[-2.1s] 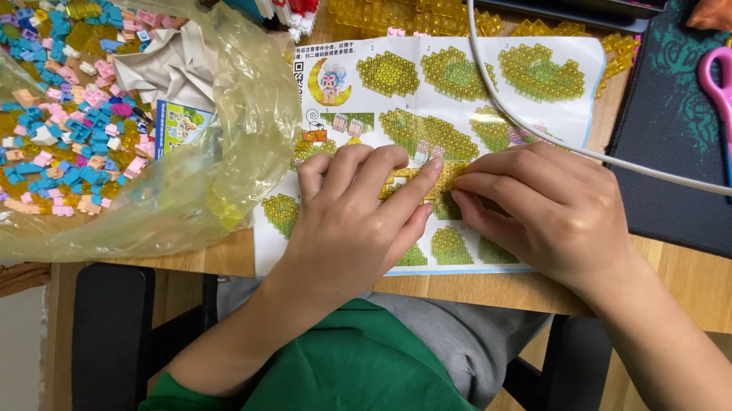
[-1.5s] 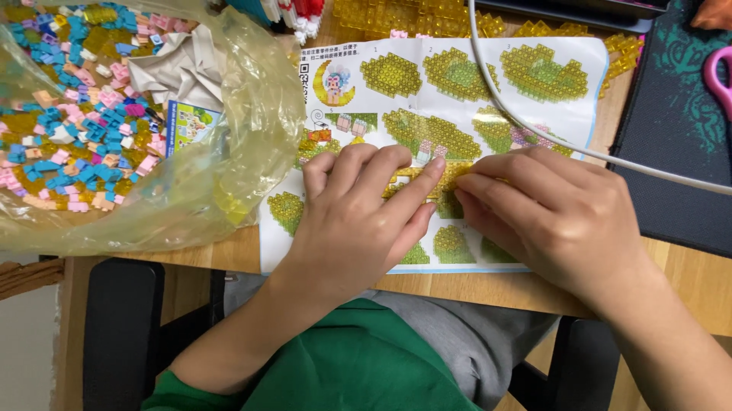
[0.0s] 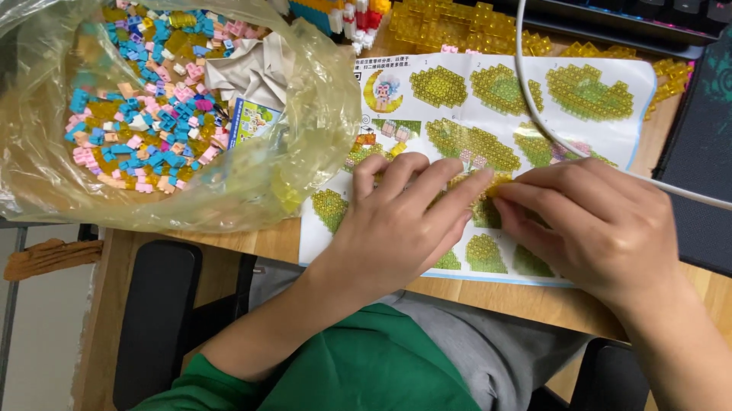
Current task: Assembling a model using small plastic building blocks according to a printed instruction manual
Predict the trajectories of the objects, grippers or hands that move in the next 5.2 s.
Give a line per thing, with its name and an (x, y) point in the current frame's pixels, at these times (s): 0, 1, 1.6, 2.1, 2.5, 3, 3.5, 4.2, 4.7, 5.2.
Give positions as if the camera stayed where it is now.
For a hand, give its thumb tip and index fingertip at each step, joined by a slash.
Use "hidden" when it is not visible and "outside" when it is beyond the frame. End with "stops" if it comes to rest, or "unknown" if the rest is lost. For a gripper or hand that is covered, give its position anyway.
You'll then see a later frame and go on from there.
translucent yellow block assembly: (486, 184) (545, 169) (554, 169) (550, 169) (545, 171) (520, 196) (496, 187) stops
small translucent yellow block: (494, 190) (578, 197) (574, 191) (570, 191) (565, 191) (528, 208) hidden hidden hidden hidden
left hand: (466, 201)/(483, 175) (547, 202)/(567, 131) (553, 197)/(575, 137) (549, 195)/(574, 142) (542, 195)/(572, 153) (509, 218)/(523, 186) (495, 209)/(492, 168) (490, 200)/(496, 168) stops
right hand: (500, 195)/(509, 189) (579, 201)/(601, 189) (583, 188)/(595, 187) (580, 190)/(587, 184) (574, 186)/(583, 186) (530, 202)/(547, 206) (516, 191)/(523, 189) stops

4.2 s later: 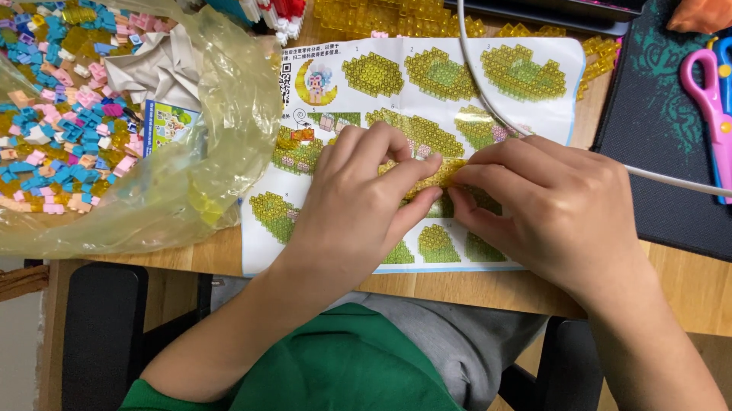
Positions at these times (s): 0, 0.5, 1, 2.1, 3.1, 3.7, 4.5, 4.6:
right hand: (457, 174)/(464, 180) (458, 176)/(464, 177) (457, 180)/(464, 181) (457, 174)/(466, 179) (458, 192)/(456, 182) stops

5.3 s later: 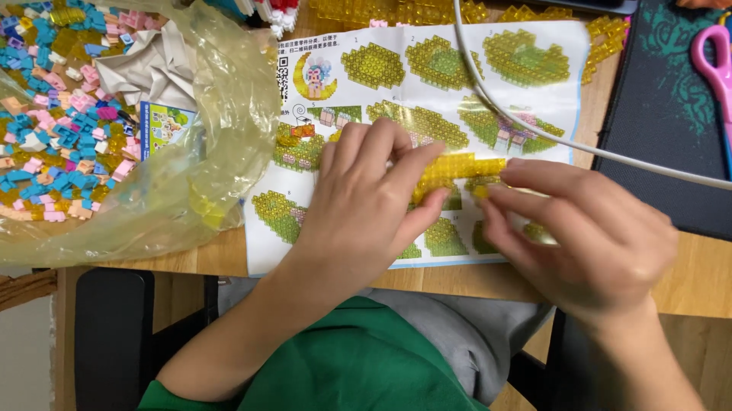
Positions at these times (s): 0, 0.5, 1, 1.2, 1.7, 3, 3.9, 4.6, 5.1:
translucent yellow block assembly: (448, 170) (454, 128) (460, 129) (458, 132) (454, 130) stops
small translucent yellow block: (480, 192) (509, 174) (464, 159) (466, 158) (466, 153) (456, 158) (454, 158) (452, 157) (446, 161)
left hand: (442, 189)/(436, 140) (437, 180)/(429, 110) (439, 193)/(437, 113) (441, 189)/(433, 110) (440, 184)/(428, 109) (432, 181)/(429, 118) (431, 181)/(424, 120) (429, 180)/(425, 121) (424, 183)/(420, 125)
right hand: (483, 193)/(494, 196) (517, 187)/(531, 146) (475, 169)/(477, 145) (476, 164)/(473, 139) (478, 161)/(466, 134) (461, 168)/(461, 142) (462, 172)/(466, 147) (459, 170)/(461, 144) (454, 173)/(462, 147)

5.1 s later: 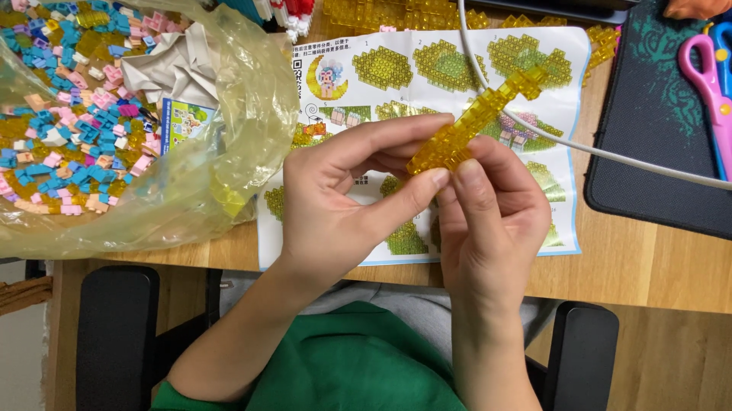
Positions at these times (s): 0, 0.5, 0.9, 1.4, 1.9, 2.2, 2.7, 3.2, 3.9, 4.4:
translucent yellow block assembly: (465, 129) (472, 136) (494, 165) (494, 200) (469, 196) (464, 191) (452, 200) (452, 198) (462, 166) (461, 174)
pink and blue scissors: (719, 103) (719, 103) (719, 103) (719, 103) (719, 103) (719, 103) (719, 103) (719, 103) (725, 115) (709, 205)
printed instruction sheet: (426, 146) (426, 146) (426, 146) (442, 148) (441, 145) (441, 142) (439, 142) (437, 141) (434, 143) (432, 148)
left hand: (443, 177)/(441, 123) (446, 177)/(449, 131) (477, 204)/(484, 133) (463, 204)/(503, 178) (451, 209)/(480, 177) (449, 209)/(473, 175) (438, 215)/(465, 174) (438, 216)/(462, 178) (445, 213)/(456, 184) (437, 216)/(450, 176)
right hand: (468, 171)/(474, 147) (470, 176)/(472, 147) (497, 195)/(511, 176) (495, 217)/(497, 199) (470, 203)/(475, 200) (477, 210)/(469, 203) (465, 210)/(470, 198) (481, 207)/(466, 202) (717, 177)/outside (691, 260)/(718, 239)

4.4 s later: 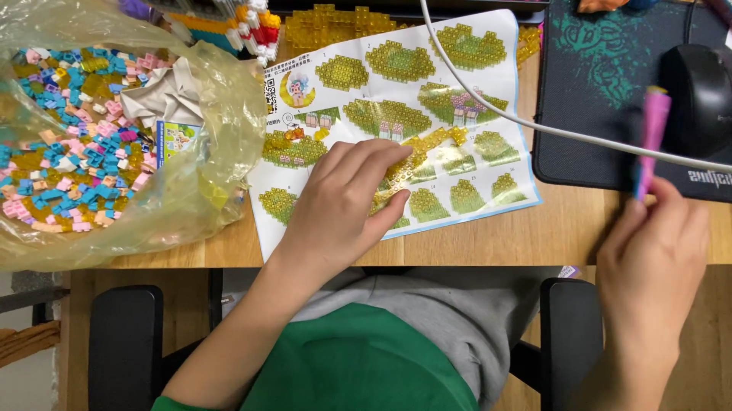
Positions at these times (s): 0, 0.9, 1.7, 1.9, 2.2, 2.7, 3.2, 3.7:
translucent yellow block assembly: (419, 151) (416, 161) (414, 163) (412, 164) (413, 166) (418, 163) (420, 158) (409, 168)
pink and blue scissors: (647, 160) (521, 210) (478, 199) (466, 200) (461, 209) (494, 207) (557, 224) (471, 205)
left hand: (404, 191)/(409, 153) (404, 195)/(403, 192) stops
right hand: (642, 211)/(660, 189) (514, 251)/(534, 219) (499, 247)/(505, 222) (502, 258)/(511, 234) (490, 257)/(501, 221) (510, 262)/(518, 242) (532, 268)/(539, 252) (497, 255)/(503, 234)

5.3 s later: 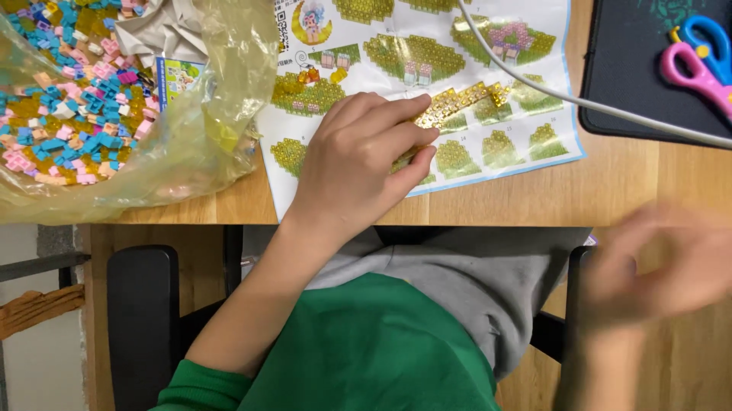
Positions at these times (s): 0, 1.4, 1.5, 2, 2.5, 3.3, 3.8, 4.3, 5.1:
translucent yellow block assembly: (451, 104) (457, 140) (454, 140) (447, 95) (426, 51) (433, 45) stops
small translucent yellow block: hidden hidden hidden (497, 195) (436, 65) (441, 51) (440, 53) (439, 54) (452, 49)
left hand: (426, 143)/(430, 141) (441, 209)/(418, 187) (440, 210)/(417, 184) (421, 126)/(426, 95) (392, 95)/(410, 76) (422, 85)/(429, 47) (423, 85)/(420, 62) (422, 85)/(420, 63) (424, 80)/(434, 28)

